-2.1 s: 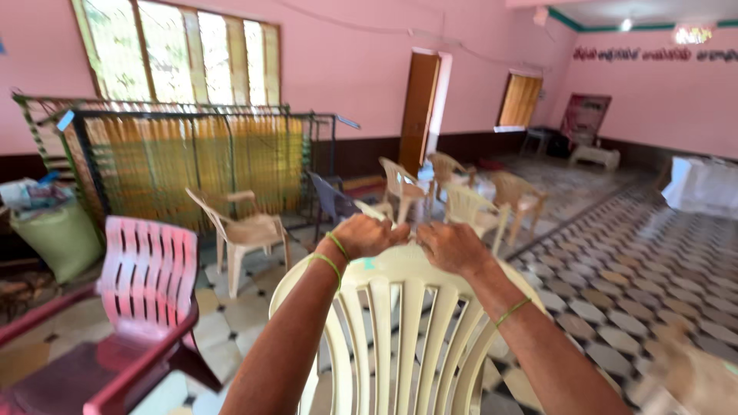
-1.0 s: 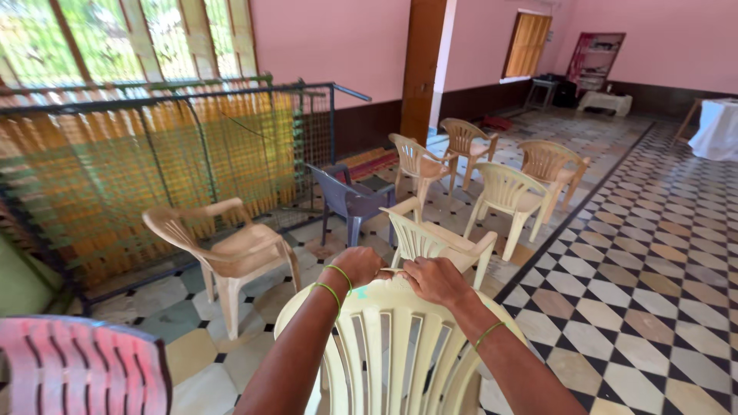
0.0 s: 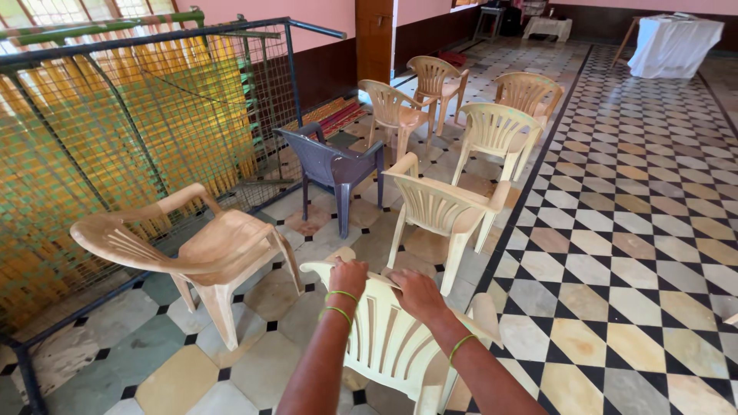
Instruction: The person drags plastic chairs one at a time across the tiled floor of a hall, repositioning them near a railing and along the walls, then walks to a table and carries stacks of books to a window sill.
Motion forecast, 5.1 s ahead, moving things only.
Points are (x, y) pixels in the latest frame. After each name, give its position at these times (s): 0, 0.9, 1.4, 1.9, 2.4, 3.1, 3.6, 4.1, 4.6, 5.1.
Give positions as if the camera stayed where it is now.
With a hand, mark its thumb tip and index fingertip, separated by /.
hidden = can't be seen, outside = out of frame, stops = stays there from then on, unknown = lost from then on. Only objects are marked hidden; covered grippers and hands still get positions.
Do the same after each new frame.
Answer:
cream plastic armchair: (392, 337) (393, 368) (359, 374) (376, 348) (387, 327) (410, 330) (419, 335) (393, 319) stops
left hand: (365, 274)/(360, 271) (359, 277)/(321, 267) (297, 303)/(268, 288) (305, 321)/(271, 302) (324, 339)/(287, 319) (340, 351)/(307, 330) (348, 356)/(316, 337) (346, 348)/(321, 330) (324, 305)/(297, 286) (317, 248)/(289, 228)
right hand: (396, 288)/(390, 277) (394, 314)/(379, 298) (336, 335)/(329, 322) (372, 360)/(360, 349) (382, 383)/(368, 363) (369, 384)/(351, 361) (375, 389)/(357, 364) (358, 395)/(356, 350) (338, 306)/(341, 292) (337, 249)/(339, 240)

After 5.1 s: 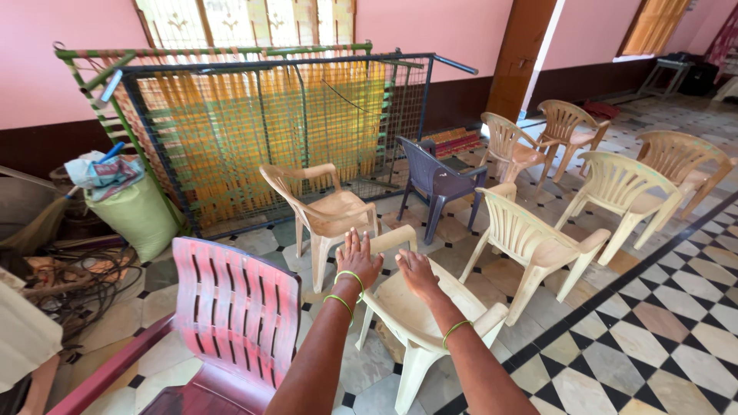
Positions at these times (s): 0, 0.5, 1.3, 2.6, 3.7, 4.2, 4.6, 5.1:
left hand: (382, 254)/(364, 230) (394, 218)/(376, 190) (544, 205)/(514, 165) unknown
right hand: (400, 260)/(404, 253) (410, 221)/(419, 202) (575, 231)/(598, 201) unknown

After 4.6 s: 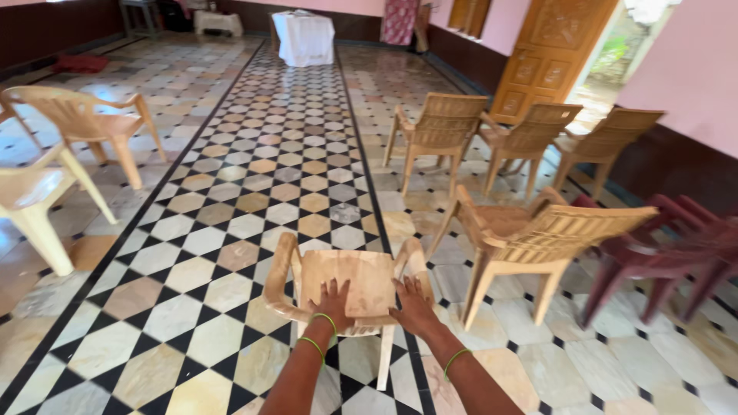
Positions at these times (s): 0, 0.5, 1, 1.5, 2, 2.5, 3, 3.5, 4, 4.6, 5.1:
tan plastic armchair with fan-slatted back: (348, 290) (314, 295) (310, 297) (310, 295) (317, 311) (348, 323) (400, 359) outside outside hidden hidden
left hand: (354, 324)/(347, 279) (317, 352)/(324, 340) (316, 347)/(320, 345) (317, 337)/(319, 333) (317, 266)/(315, 263) (355, 251)/(340, 244) (398, 268)/(381, 257) (661, 261)/(631, 229) outside unknown
right hand: (388, 312)/(394, 278) (341, 350)/(336, 338) (337, 351)/(331, 341) (341, 346)/(332, 334) (351, 264)/(349, 261) (374, 249)/(383, 247) (412, 268)/(423, 266) (681, 269)/(716, 263) outside unknown

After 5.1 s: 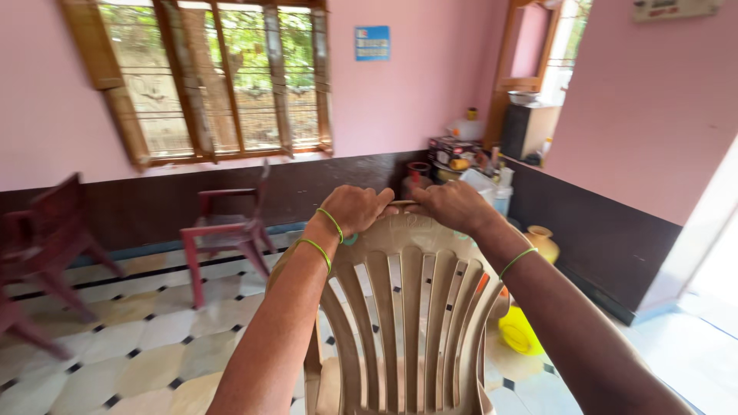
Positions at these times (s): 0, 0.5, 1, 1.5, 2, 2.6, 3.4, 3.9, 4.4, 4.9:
tan plastic armchair with fan-slatted back: (398, 311) (436, 296) (433, 265) (422, 252) (403, 236) (327, 235) (200, 236) (178, 225) (162, 264) (180, 270)
left hand: (393, 209)/(377, 200) (440, 199)/(424, 190) (422, 176)/(404, 169) (394, 176)/(375, 170) (367, 164)/(350, 160) (236, 213)/(212, 211) (26, 338)/outside (9, 403)/outside (25, 405)/outside outside
right hand: (410, 210)/(427, 199) (453, 200)/(465, 189) (436, 176)/(447, 169) (409, 174)/(417, 165) (382, 162)/(388, 153) (250, 210)/(257, 195) (55, 315)/(58, 304) (30, 385)/(37, 364) (46, 384)/(42, 371) (109, 387)/(104, 379)

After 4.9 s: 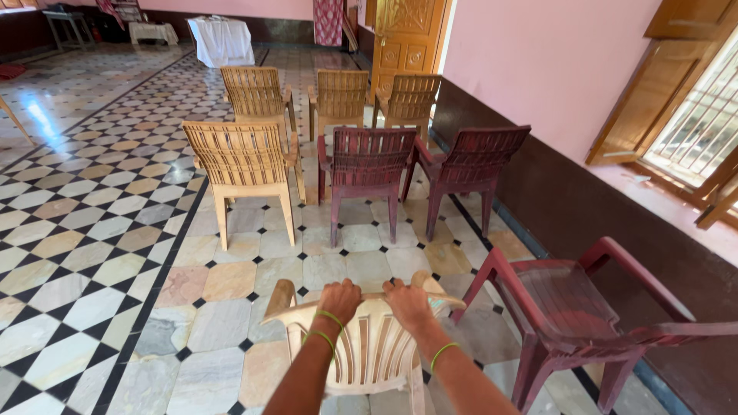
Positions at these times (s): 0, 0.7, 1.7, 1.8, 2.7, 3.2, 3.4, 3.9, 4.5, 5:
tan plastic armchair with fan-slatted back: (367, 340) (377, 353) (335, 305) (336, 306) (331, 300) (310, 299) stops
left hand: (362, 298)/(351, 294) (361, 310)/(351, 306) (325, 342)/(324, 341) (325, 342)/(324, 341) (328, 338)/(323, 336) (340, 343)/(327, 315) (334, 321)/(319, 301) (316, 222)/(299, 202) (207, 149)/(183, 123) outside
right hand: (387, 293)/(391, 285) (389, 307)/(384, 307) (364, 348)/(354, 339) (364, 343)/(353, 337) (368, 338)/(357, 333) (353, 340)/(358, 306) (356, 317)/(363, 291) (336, 218)/(346, 196) (230, 137)/(256, 108) (9, 125)/(46, 86)

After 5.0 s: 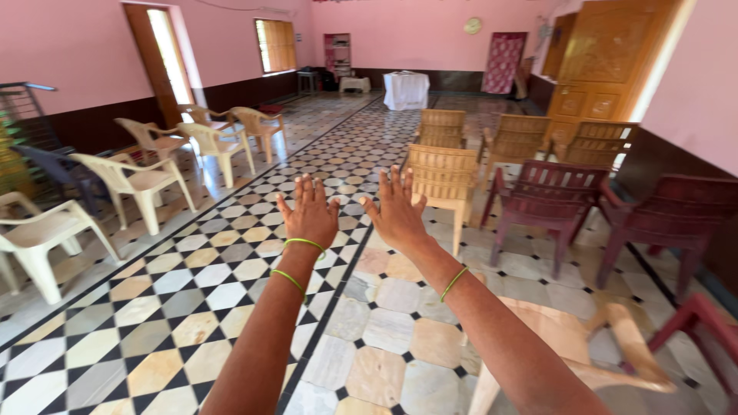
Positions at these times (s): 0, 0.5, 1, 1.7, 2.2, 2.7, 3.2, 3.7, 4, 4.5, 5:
left hand: (335, 200)/(316, 179) (281, 172)/(262, 153) (249, 141)/(231, 127) (251, 136)/(237, 122) (259, 132)/(247, 119) (270, 127)/(258, 112) (290, 124)/(281, 112) (310, 108)/(301, 96) (323, 106)/(315, 97) (338, 98)/(332, 89) (333, 88)/(327, 81)
right hand: (362, 202)/(383, 173) (302, 180)/(317, 154) (274, 149)/(286, 126) (266, 142)/(277, 123) (287, 143)/(299, 127) (303, 130)/(313, 113) (312, 126)/(321, 111) (321, 105)/(331, 92) (331, 106)/(340, 96) (343, 97)/(351, 88) (339, 89)/(345, 81)

